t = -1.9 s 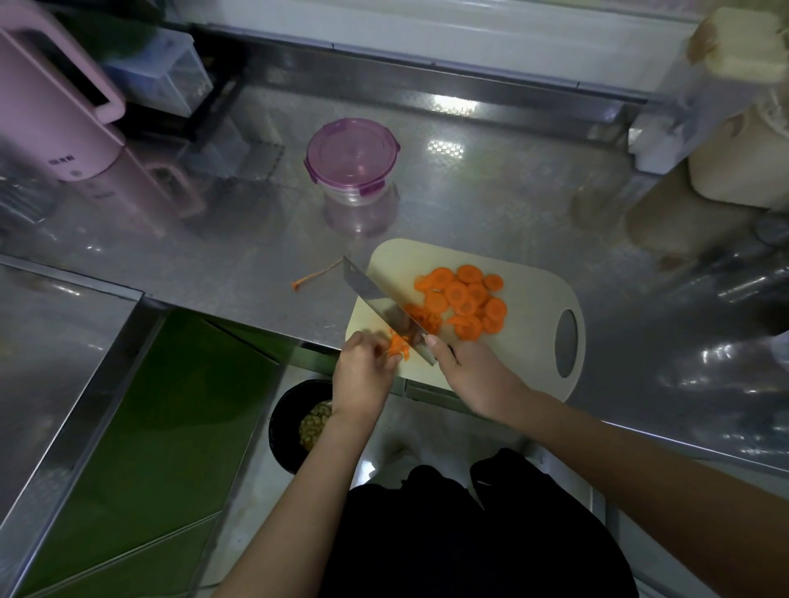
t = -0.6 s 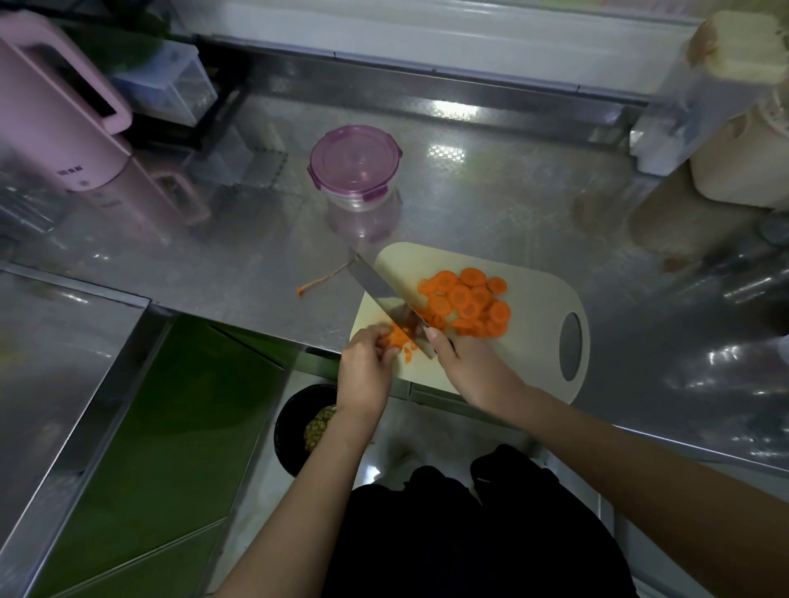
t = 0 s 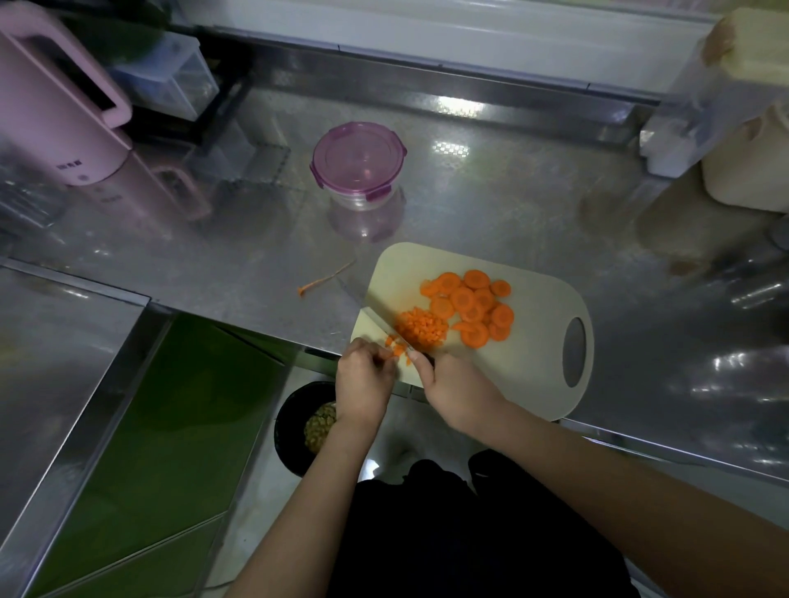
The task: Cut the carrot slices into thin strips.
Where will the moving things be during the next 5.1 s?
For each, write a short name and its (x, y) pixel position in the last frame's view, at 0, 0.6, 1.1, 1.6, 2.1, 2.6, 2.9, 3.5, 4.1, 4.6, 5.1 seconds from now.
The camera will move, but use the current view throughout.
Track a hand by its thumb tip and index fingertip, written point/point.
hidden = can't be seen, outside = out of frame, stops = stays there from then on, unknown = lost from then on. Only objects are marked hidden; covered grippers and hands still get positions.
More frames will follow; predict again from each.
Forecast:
steel kitchen knife: (382, 324) (389, 305) (376, 326) (375, 310) (377, 322) (368, 328) (378, 311) (416, 299) (477, 243) (487, 237) (484, 242)
left hand: (389, 358)/(387, 361) (398, 354)/(390, 352) (389, 355)/(390, 357) (391, 356)/(390, 358) (393, 355)/(388, 360) (383, 357)/(384, 361) (375, 350)/(387, 351) (389, 355)/(386, 359) (427, 310)/(434, 288) (470, 307)/(463, 266) (458, 311)/(449, 289)
right hand: (411, 347)/(432, 386) (420, 323)/(423, 363) (409, 347)/(429, 387) (411, 329)/(427, 372) (413, 341)/(427, 380) (396, 345)/(414, 385) (410, 333)/(425, 379) (456, 326)/(468, 353) (507, 274)/(512, 323) (516, 269)/(524, 318) (514, 272)/(525, 322)

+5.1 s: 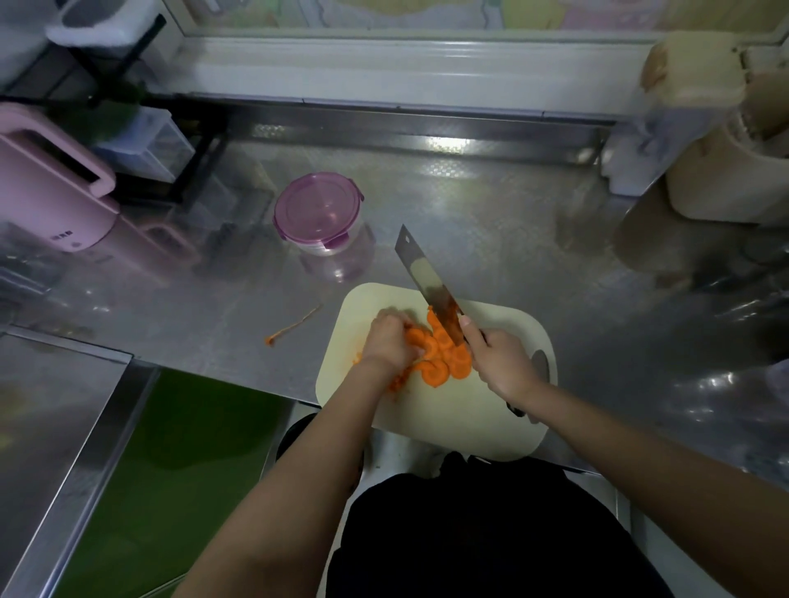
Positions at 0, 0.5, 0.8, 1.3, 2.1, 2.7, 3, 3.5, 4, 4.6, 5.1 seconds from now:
steel kitchen knife: (430, 286) (445, 293) (449, 296) (353, 358) (385, 344) (379, 341) (378, 339) (376, 338) (374, 337) (363, 341) (362, 343)
stack of carrot slices: (415, 337) (429, 346) (401, 320) (312, 362) (352, 362) (359, 368) (353, 369) (360, 365) (365, 363) (366, 369) (369, 373)
pile of diced carrot: (376, 367) (376, 367) (382, 368) (391, 370) (410, 355) (398, 351) stops
left hand: (420, 350)/(413, 328) (436, 355)/(430, 342) (401, 323)/(400, 314) (312, 362)/(308, 361) (353, 361)/(348, 358) (367, 380)/(345, 350) (333, 381)/(325, 360) (352, 368)/(339, 351) (372, 358)/(358, 355) (362, 370)/(347, 359) (366, 368)/(354, 365)
right hand: (463, 314)/(476, 363) (476, 323)/(487, 371) (480, 330)/(488, 376) (383, 373)/(403, 421) (414, 360)/(430, 400) (407, 356)/(422, 398) (407, 354)/(419, 390) (405, 356)/(420, 393) (405, 356)/(421, 396) (386, 356)/(399, 393) (386, 359)/(402, 394)

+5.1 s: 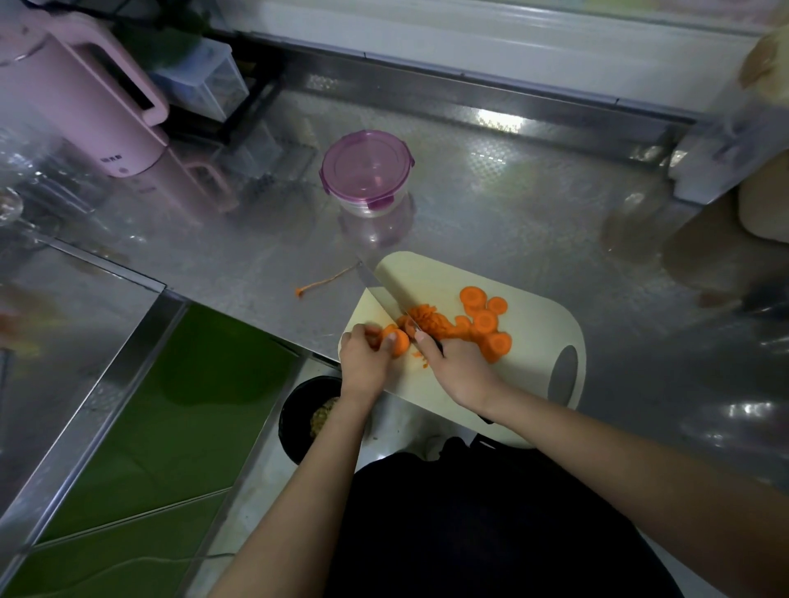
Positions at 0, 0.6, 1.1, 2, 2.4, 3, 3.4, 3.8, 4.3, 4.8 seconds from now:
right hand: (416, 327)/(424, 365) (422, 326)/(433, 369) (414, 335)/(433, 380) (419, 334)/(430, 370) (424, 338)/(430, 377) (406, 333)/(428, 378) (406, 332)/(423, 372) (417, 323)/(420, 362) (413, 328)/(427, 376) (404, 325)/(424, 373)

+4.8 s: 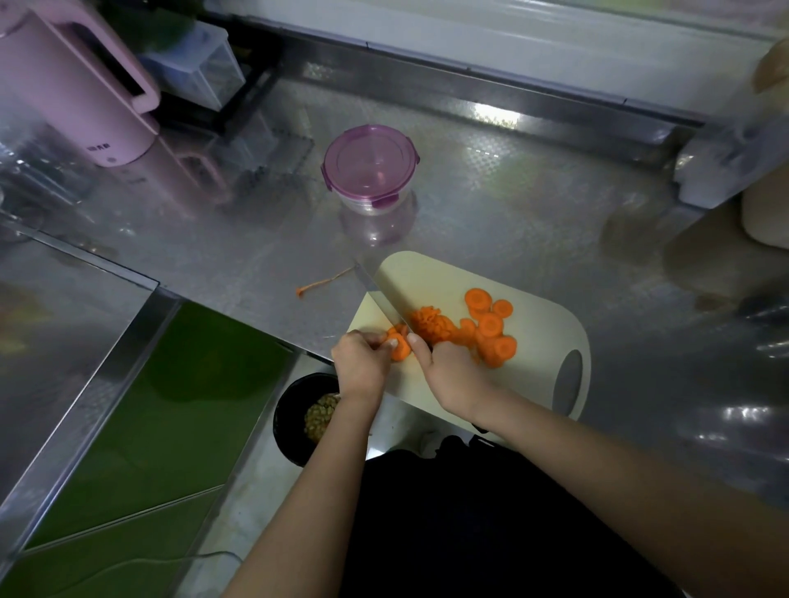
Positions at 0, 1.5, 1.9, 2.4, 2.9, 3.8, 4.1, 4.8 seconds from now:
left hand: (392, 337)/(387, 336) (393, 339)/(388, 338) (393, 337)/(392, 343) (392, 338)/(393, 341) (393, 339)/(393, 338) (392, 339)/(392, 345) (389, 340)/(390, 342) (387, 340)/(371, 332)

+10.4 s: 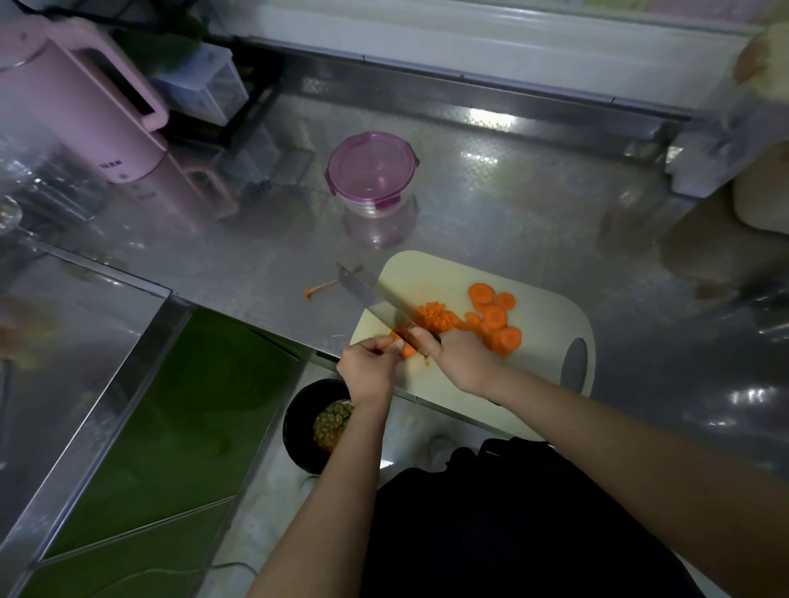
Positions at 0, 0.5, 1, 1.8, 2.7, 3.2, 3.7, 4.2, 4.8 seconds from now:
right hand: (412, 325)/(435, 366) (427, 331)/(446, 375) (421, 337)/(449, 380) (407, 339)/(439, 372) (425, 336)/(455, 376) (424, 333)/(454, 373) (420, 336)/(453, 373) (415, 336)/(447, 373) (404, 342)/(433, 368)

